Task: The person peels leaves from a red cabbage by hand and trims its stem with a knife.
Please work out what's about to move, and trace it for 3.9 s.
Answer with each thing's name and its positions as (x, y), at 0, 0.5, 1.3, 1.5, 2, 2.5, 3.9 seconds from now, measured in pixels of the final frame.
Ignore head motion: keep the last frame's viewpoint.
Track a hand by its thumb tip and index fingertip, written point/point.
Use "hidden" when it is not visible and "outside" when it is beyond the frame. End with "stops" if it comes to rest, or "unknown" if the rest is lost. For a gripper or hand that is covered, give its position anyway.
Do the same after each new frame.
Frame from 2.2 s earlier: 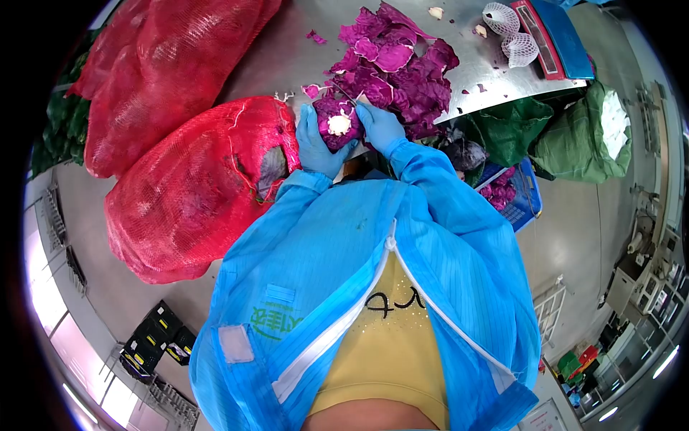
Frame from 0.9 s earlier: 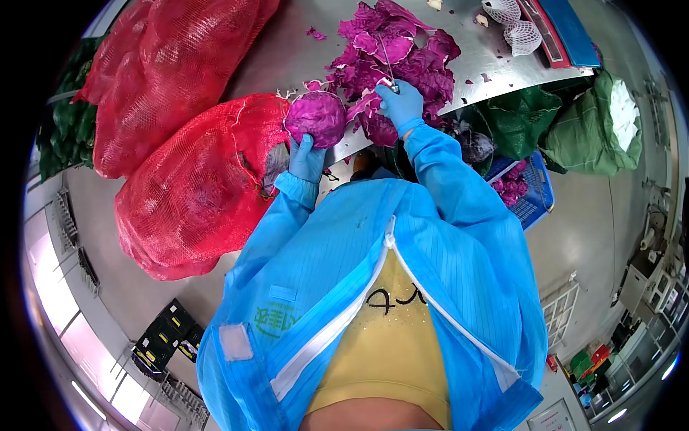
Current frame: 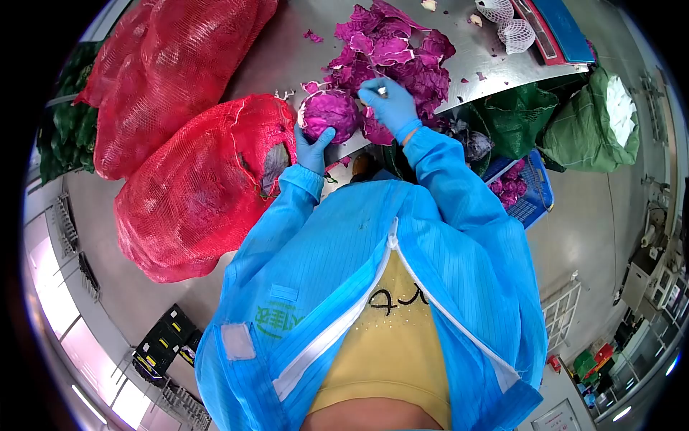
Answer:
small knife with wooden handle: (376, 88) (367, 95) (357, 94) (359, 89) (363, 89) (370, 88) (369, 90)
left hand: (328, 127)/(309, 112) (335, 136)/(305, 114) (333, 134)/(307, 112) (334, 134)/(308, 111) (336, 135)/(309, 108) (338, 133)/(311, 105) (320, 113)/(308, 108)
right hand: (360, 93)/(366, 88) (351, 111)/(355, 107) (347, 112)/(349, 100) (349, 113)/(351, 103) (351, 114)/(356, 106) (358, 108)/(362, 107) (359, 112)/(366, 107)

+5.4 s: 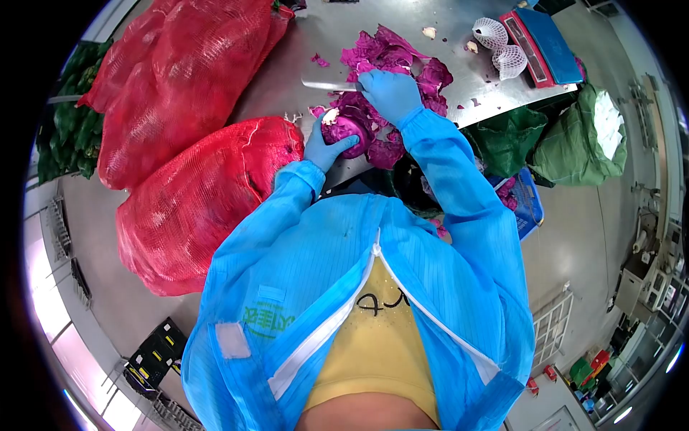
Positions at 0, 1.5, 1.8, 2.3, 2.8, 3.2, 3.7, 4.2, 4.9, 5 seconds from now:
red cabbage head: (347, 130) (324, 148) (323, 149) (323, 147) (323, 146) (323, 146) (326, 145) (334, 140) (322, 144) (322, 144)
small knife with wooden handle: (342, 86) (337, 130) (317, 133) (347, 121) (350, 116) (338, 120) (340, 122) (331, 111) (347, 120) (347, 121)
left hand: (353, 140)/(327, 114) (343, 159)/(309, 134) (339, 158)/(311, 134) (335, 157)/(312, 132) (337, 156)/(309, 132) (340, 155)/(308, 132) (344, 156)/(309, 132) (349, 153)/(316, 130) (335, 154)/(309, 133) (335, 155)/(311, 132)
right hand: (364, 89)/(367, 84) (337, 140)/(334, 124) (339, 142)/(331, 132) (337, 129)/(346, 122) (338, 125)/(346, 117) (333, 137)/(334, 122) (339, 135)/(344, 126) (352, 125)/(353, 120) (334, 143)/(346, 132) (334, 141)/(345, 132)

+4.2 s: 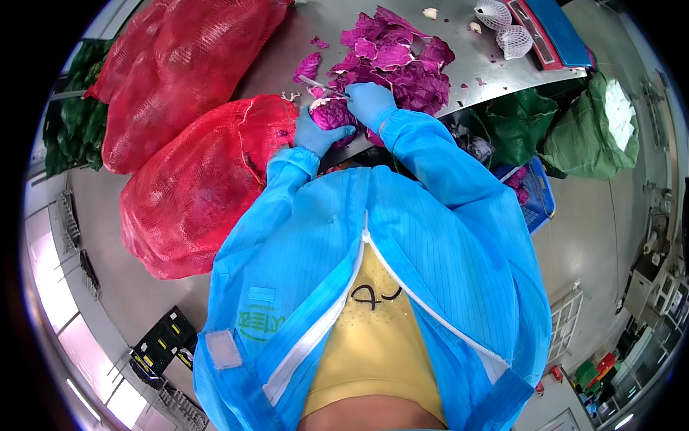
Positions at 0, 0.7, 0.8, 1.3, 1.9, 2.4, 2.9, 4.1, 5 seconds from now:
red cabbage head: (333, 119) (321, 123) (321, 123) (322, 123) (324, 123) (322, 124) (318, 121) (328, 127) (326, 120)
small knife with wooden handle: (328, 89) (344, 97) (344, 98) (344, 99) (348, 92) (352, 51) (352, 109) (324, 63) (363, 113)
left hand: (347, 131)/(314, 109) (333, 132)/(308, 113) (333, 133)/(310, 112) (335, 132)/(309, 111) (337, 133)/(311, 110) (333, 135)/(308, 113) (325, 126)/(316, 109) (337, 147)/(314, 107) (301, 119)/(321, 109)
right hand: (351, 102)/(352, 98) (330, 119)/(344, 110) (331, 117)/(344, 110) (334, 116)/(345, 110) (352, 113)/(354, 108) (350, 74)/(356, 61) (339, 124)/(350, 115) (335, 91)/(335, 70) (358, 100)/(349, 109)

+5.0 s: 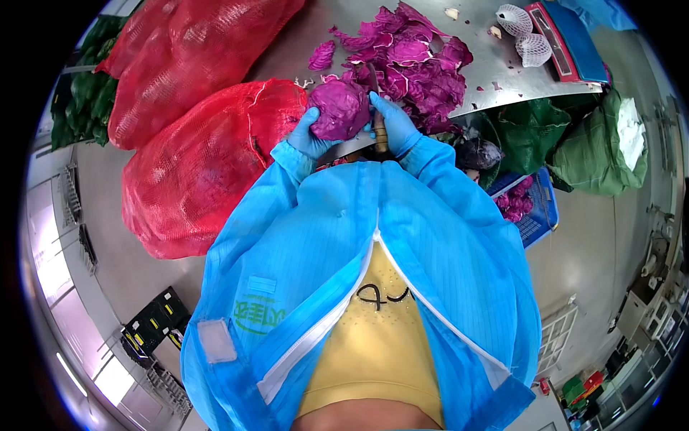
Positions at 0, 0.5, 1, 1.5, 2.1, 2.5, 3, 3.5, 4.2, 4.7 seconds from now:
small knife with wooden handle: (377, 106) (385, 90) (360, 88) (352, 95) (351, 92) (350, 90) (349, 88) (354, 89) (350, 90) (359, 95)
left hand: (313, 106)/(334, 98) (328, 104)/(339, 102) (351, 124)/(316, 87) (354, 131)/(318, 91) (356, 129)/(319, 91) unknown
right hand: (373, 92)/(362, 101) (363, 100)/(369, 92) (362, 102)/(369, 82) (359, 110)/(358, 95) (359, 108)/(361, 92) (358, 108)/(363, 95) (360, 101)/(359, 90) (362, 101)/(362, 94) (347, 98)/(354, 92) (363, 107)/(364, 98)

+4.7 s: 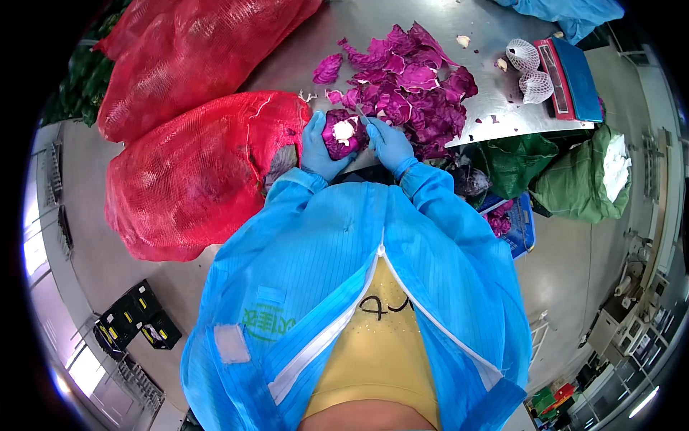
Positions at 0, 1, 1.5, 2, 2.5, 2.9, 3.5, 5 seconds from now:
red cabbage head: (343, 134) (350, 129) (347, 133) (328, 135) (322, 134) (327, 134) (333, 135) (335, 132)
small knife with wooden handle: (363, 116) (355, 107) (366, 107) (383, 100) (422, 93) (370, 112) (381, 112) (377, 127)
left hand: (353, 154)/(320, 116) (358, 150)/(328, 110) (353, 159)/(321, 121) (344, 156)/(302, 122) (320, 149)/(303, 125) (313, 140)/(318, 122) (320, 136)/(319, 125) (334, 131)/(318, 125)
right hand: (366, 130)/(367, 119) (365, 119)/(363, 107) (374, 111)/(373, 102) (370, 113)/(379, 116) (400, 103)/(414, 95) (355, 136)/(358, 117) (369, 135)/(378, 130) (364, 138)/(370, 116)

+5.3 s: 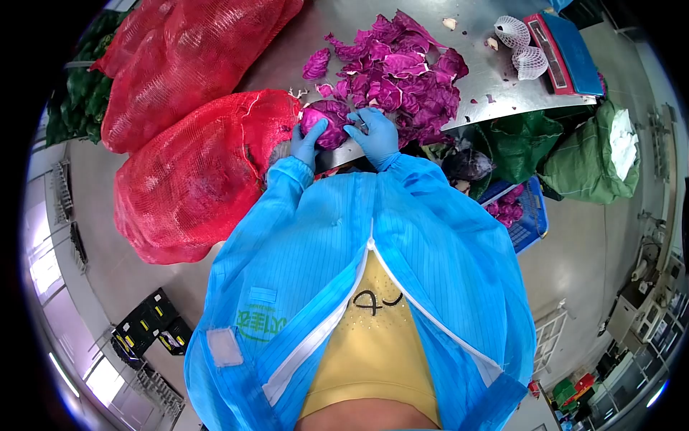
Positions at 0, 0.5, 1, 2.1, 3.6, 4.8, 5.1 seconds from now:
red cabbage head: (326, 124) (327, 122) (326, 124) (337, 124) (335, 128) (323, 135) (319, 136)
small knife with wooden handle: (356, 120) (391, 100) (328, 115) (365, 101) (365, 81) (337, 115) (363, 104)
left hand: (323, 122)/(307, 119) (322, 118)/(309, 117) (328, 120)/(312, 118) (349, 132)/(322, 114) (338, 143)/(315, 114) (337, 145)/(300, 121) (328, 148)/(299, 123)
right hand: (346, 130)/(353, 116) (371, 102)/(386, 80) (347, 123)/(348, 115) (358, 126)/(353, 100) (349, 102)/(355, 91) (345, 123)/(347, 117) (360, 109)/(362, 105)

